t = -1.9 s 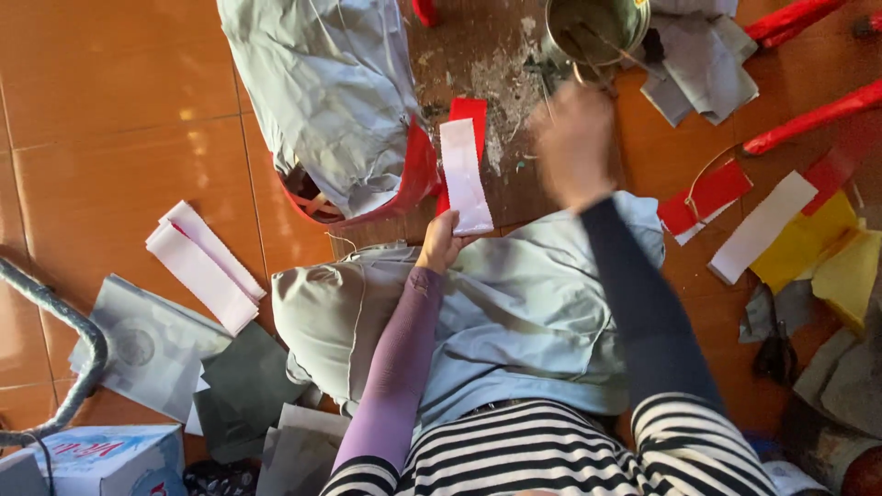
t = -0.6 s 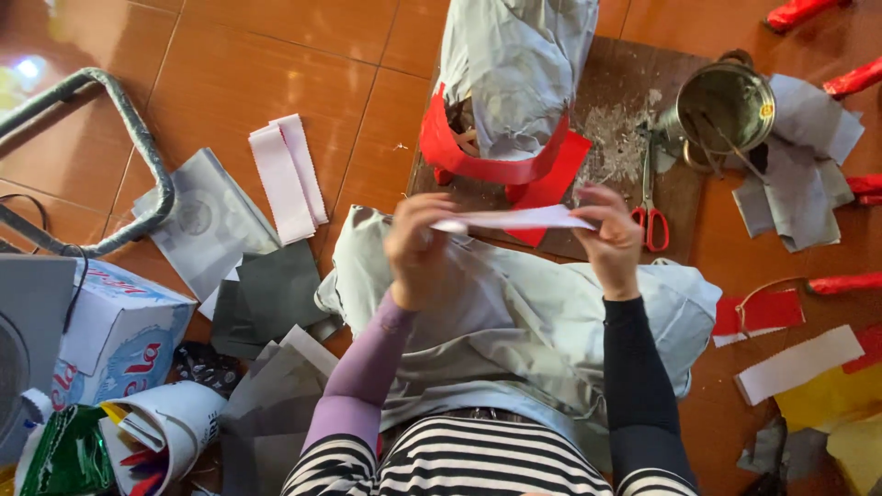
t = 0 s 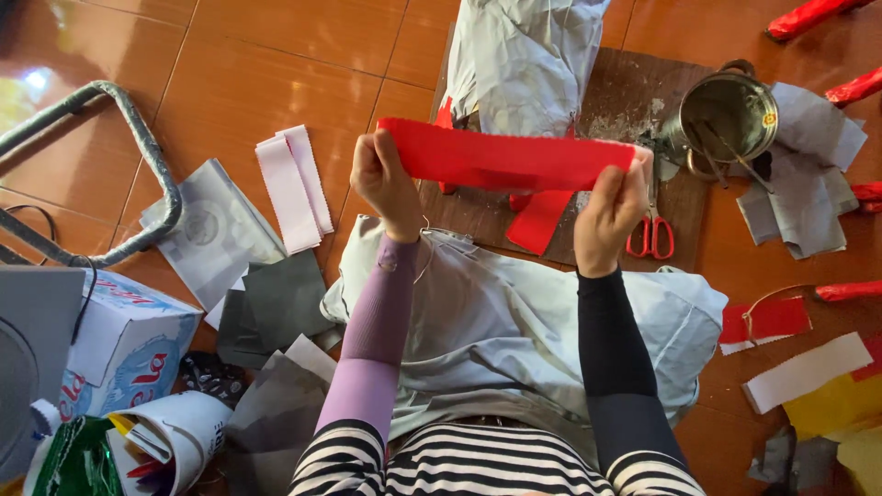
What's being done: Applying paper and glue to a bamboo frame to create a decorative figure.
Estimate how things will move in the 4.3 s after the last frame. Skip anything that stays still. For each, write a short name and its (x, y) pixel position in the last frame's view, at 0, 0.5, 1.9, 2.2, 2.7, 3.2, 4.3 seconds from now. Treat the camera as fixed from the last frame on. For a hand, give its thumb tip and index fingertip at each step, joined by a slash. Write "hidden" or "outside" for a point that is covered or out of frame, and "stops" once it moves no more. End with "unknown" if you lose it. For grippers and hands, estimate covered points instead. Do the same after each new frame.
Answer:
red paper strip with white back: (507, 160) (506, 152) (510, 150) (510, 151) (514, 141) (508, 142) (474, 138)
left hand: (379, 132)/(394, 156) (399, 99)/(405, 129) (441, 99)/(455, 85) (439, 102)/(453, 94) (444, 120)/(455, 82) (437, 116)/(449, 82) (336, 208)/(341, 198)
right hand: (613, 163)/(598, 159) (598, 147)/(583, 153) (587, 126)/(584, 112) (587, 130)/(592, 102) (574, 152)/(591, 98) (566, 148)/(582, 99) (709, 291)/(721, 278)

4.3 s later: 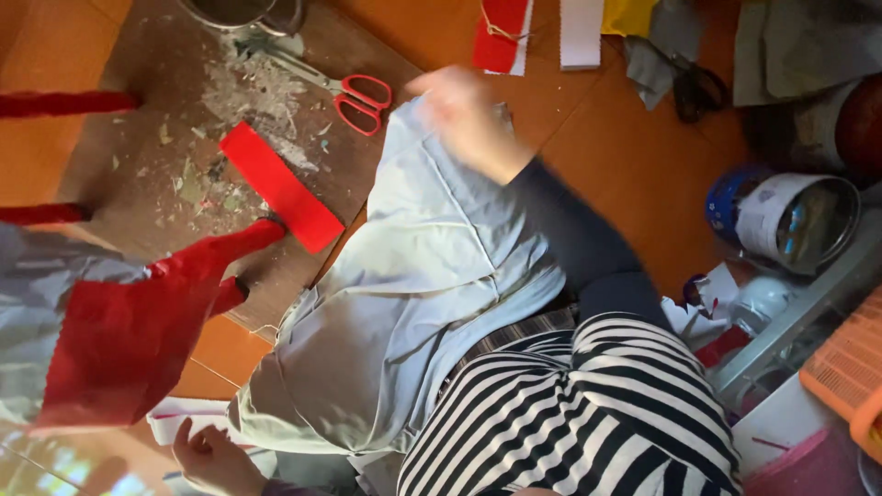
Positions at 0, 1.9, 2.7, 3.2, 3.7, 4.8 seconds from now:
small grey paper piece: (674, 28) (605, 97) (290, 266) (315, 254) (314, 246) (306, 251)
wooden glue brush: (234, 57) (234, 57) (234, 57) (241, 13) outside (215, 99)
left hand: (211, 431)/(203, 421) (339, 272)/(337, 251) (310, 246)/(312, 229) (308, 242)/(306, 237) (311, 241)/(313, 228) (307, 250)/(294, 225)
right hand: (427, 106)/(417, 87) (615, 95)/(619, 71) (313, 313)/(282, 314) (274, 31)/outside outside (304, 132)/(288, 121)

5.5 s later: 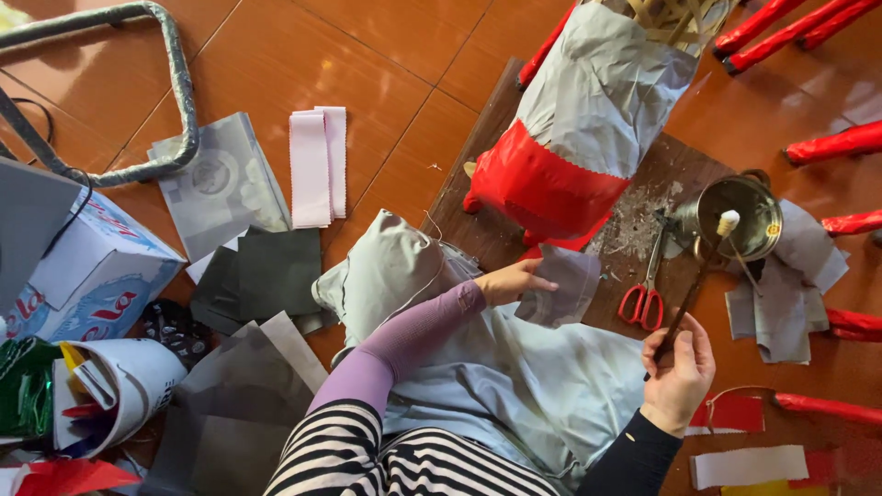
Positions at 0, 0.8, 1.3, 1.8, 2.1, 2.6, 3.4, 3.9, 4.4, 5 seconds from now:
wooden glue brush: (690, 292) (684, 297) (671, 282) (665, 285) (666, 283) (667, 283) (660, 282) (659, 283) (651, 282) (651, 281)
left hand: (555, 285)/(569, 271) (554, 287)/(566, 266) (553, 281)/(562, 260) (551, 283)/(547, 253) (551, 282)/(547, 253) (553, 281)/(546, 252) (555, 281)/(562, 259) (558, 280)/(547, 251) (553, 282)/(557, 255) (552, 282)/(545, 251)
right hand: (687, 332)/(679, 314) (671, 333)/(667, 316) (669, 318)/(661, 307) (663, 318)/(655, 307) (664, 317)/(657, 307) (663, 317)/(657, 308) (659, 315)/(652, 306) (659, 316)/(652, 307) (654, 315)/(648, 301) (651, 315)/(646, 301)

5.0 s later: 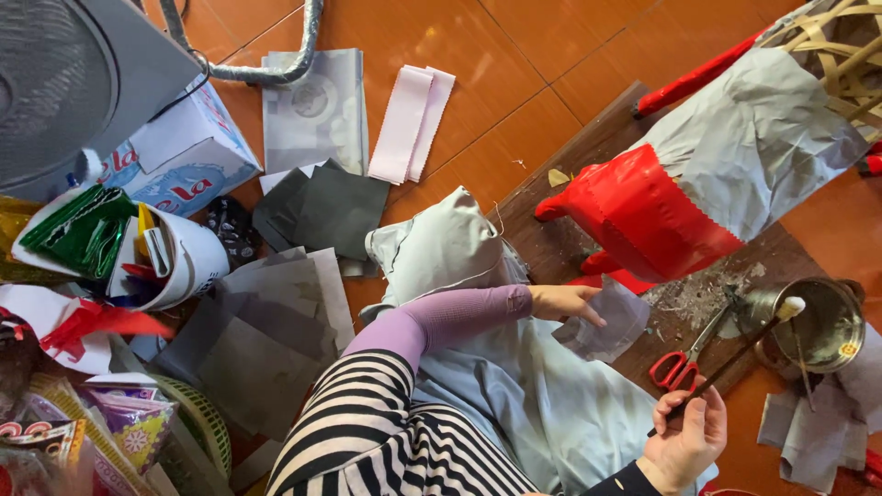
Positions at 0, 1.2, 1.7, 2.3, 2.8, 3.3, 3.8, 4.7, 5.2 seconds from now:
small grey paper piece: (611, 321) (612, 322) (628, 318) (638, 294) (636, 290) (640, 299) (633, 288) (634, 257) (637, 220)
wooden glue brush: (725, 366) (719, 372) (672, 382) (658, 373) (622, 319) (618, 328) (689, 364) (642, 362) (598, 338)
left hand: (603, 325)/(603, 294) (603, 322)/(610, 298) (621, 307)/(640, 302) (615, 293)/(648, 275) (610, 290)/(645, 265) (612, 304)/(665, 270) (604, 297)/(662, 260) (610, 249)/(641, 217) (599, 212)/(628, 221)
right hand: (701, 399)/(699, 384) (690, 402)/(693, 387) (659, 430)/(665, 421) (647, 414)/(662, 409) (630, 373)/(638, 358) (627, 385)/(628, 365) (677, 416)/(686, 400) (649, 397)/(661, 393) (614, 376)/(623, 371)

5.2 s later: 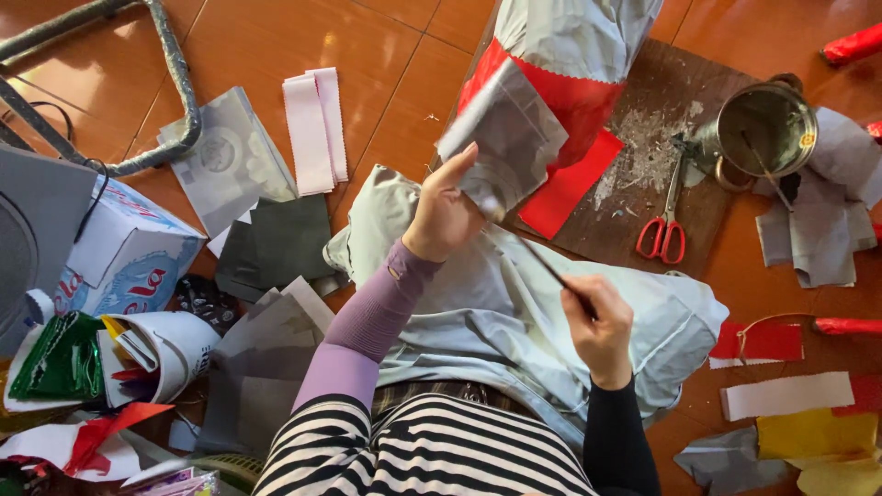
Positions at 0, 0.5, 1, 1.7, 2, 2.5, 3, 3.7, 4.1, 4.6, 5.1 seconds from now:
small grey paper piece: (504, 138) (513, 158) (546, 189) (567, 220) (588, 231) (708, 99) outside outside outside outside outside
wooden glue brush: (540, 259) (560, 242) (612, 218) (772, 163) (738, 156) (738, 156) (738, 156) (738, 156) (738, 156) (738, 156) hidden
left hand: (466, 150)/(498, 142) (492, 179)/(528, 171) (515, 190)/(554, 178) (529, 201)/(570, 203) (545, 200)/(578, 238) (605, 131)/(609, 102) outside outside outside outside outside
right hand: (569, 286)/(573, 279) (600, 277)/(602, 268) (621, 273)/(624, 261) (747, 204)/(798, 168) (617, 264)/(617, 244) (758, 115)/(772, 89) outside outside outside outside (615, 22)/outside

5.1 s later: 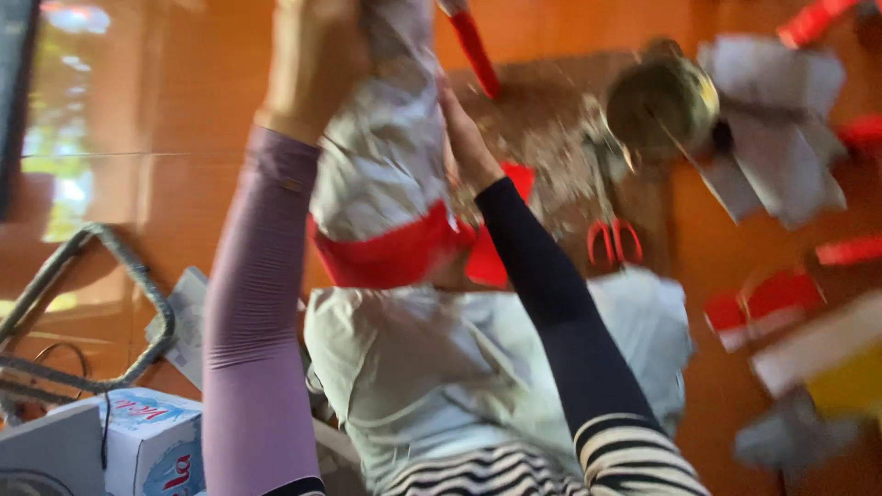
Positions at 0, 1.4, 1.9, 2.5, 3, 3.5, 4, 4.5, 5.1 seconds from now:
larger grey patterned paper piece: (794, 435) (726, 335) (580, 320) (614, 308) (535, 262) (536, 263) (595, 288) (624, 342) (594, 367)
red-handled scissors: (608, 216) (608, 216) (608, 216) (608, 216) (635, 188) (644, 201) (620, 472) (623, 450) (614, 453)
left hand: (355, 27)/(353, 35) (529, 336)/(553, 330) (539, 281)/(568, 280) (554, 304)/(557, 302) (486, 285)/(486, 288) (491, 279)/(494, 277) (538, 291)/(543, 288) (560, 336)/(570, 335) (567, 357)/(575, 345)
right hand: (454, 80)/(428, 64) (686, 360)/(685, 352) (614, 376)/(614, 373) (724, 367)/(710, 353) (630, 214)/(630, 191) (679, 237)/(689, 189) outside/(605, 468) (599, 454)/(594, 437) (606, 442)/(594, 432)

